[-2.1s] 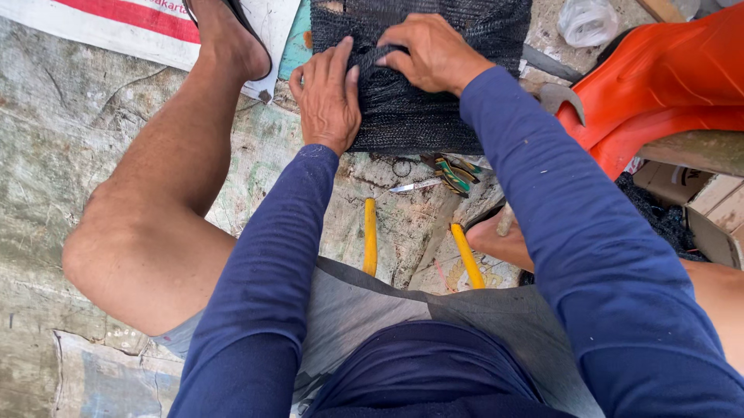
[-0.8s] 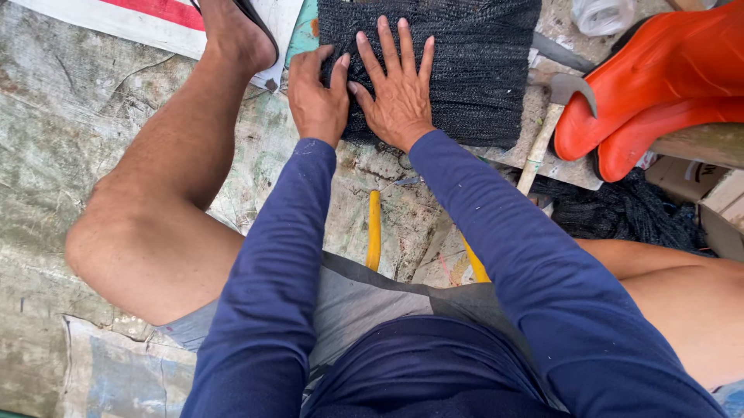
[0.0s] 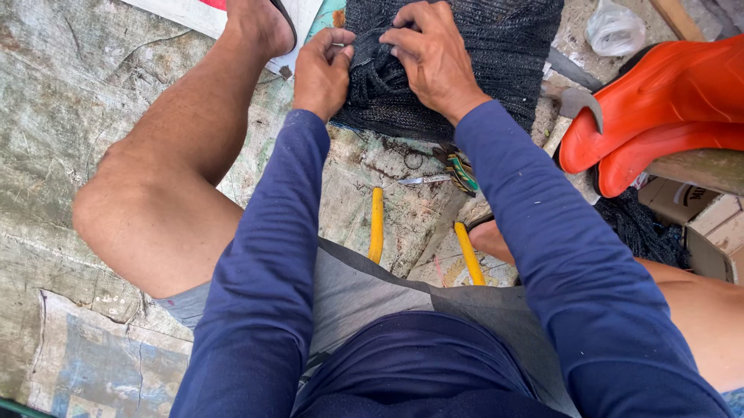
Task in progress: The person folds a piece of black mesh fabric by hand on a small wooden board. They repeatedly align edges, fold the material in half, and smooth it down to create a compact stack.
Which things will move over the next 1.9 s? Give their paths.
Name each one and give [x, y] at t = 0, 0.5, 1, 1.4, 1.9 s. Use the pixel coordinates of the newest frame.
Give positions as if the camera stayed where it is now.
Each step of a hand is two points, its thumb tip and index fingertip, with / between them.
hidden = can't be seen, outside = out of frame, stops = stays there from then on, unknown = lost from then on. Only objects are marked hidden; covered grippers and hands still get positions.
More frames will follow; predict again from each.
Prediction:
left hand: [351, 50]/[353, 41] [386, 73]/[367, 45] [363, 51]/[356, 47] [360, 49]/[353, 47] [358, 44]/[353, 45]
right hand: [395, 49]/[386, 36] [383, 41]/[382, 31] [397, 62]/[396, 26] [375, 100]/[385, 53] [368, 98]/[378, 49]

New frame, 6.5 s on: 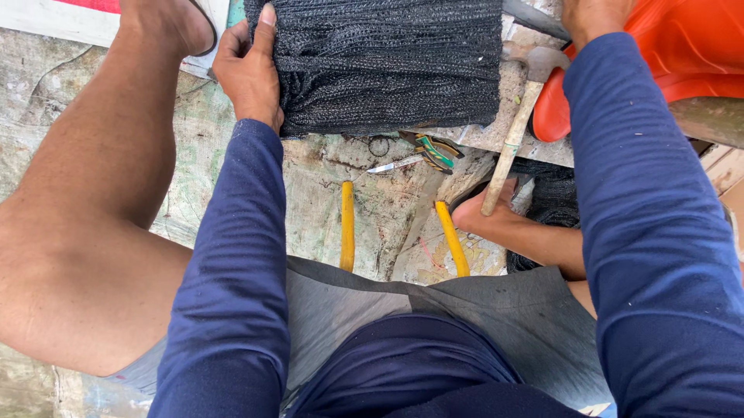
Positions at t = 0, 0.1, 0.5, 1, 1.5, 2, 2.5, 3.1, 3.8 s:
black mesh fabric: [381, 41] [381, 40] [376, 35] [389, 37] [386, 32] [394, 31] stops
left hand: [268, 15]/[265, 21] [269, 16]/[265, 21] [267, 14]/[259, 21] [278, 15]/[267, 22] [284, 14]/[266, 19] [289, 20]/[257, 28] [291, 25]/[287, 27] [291, 29]/[284, 28] [292, 32]/[285, 30]

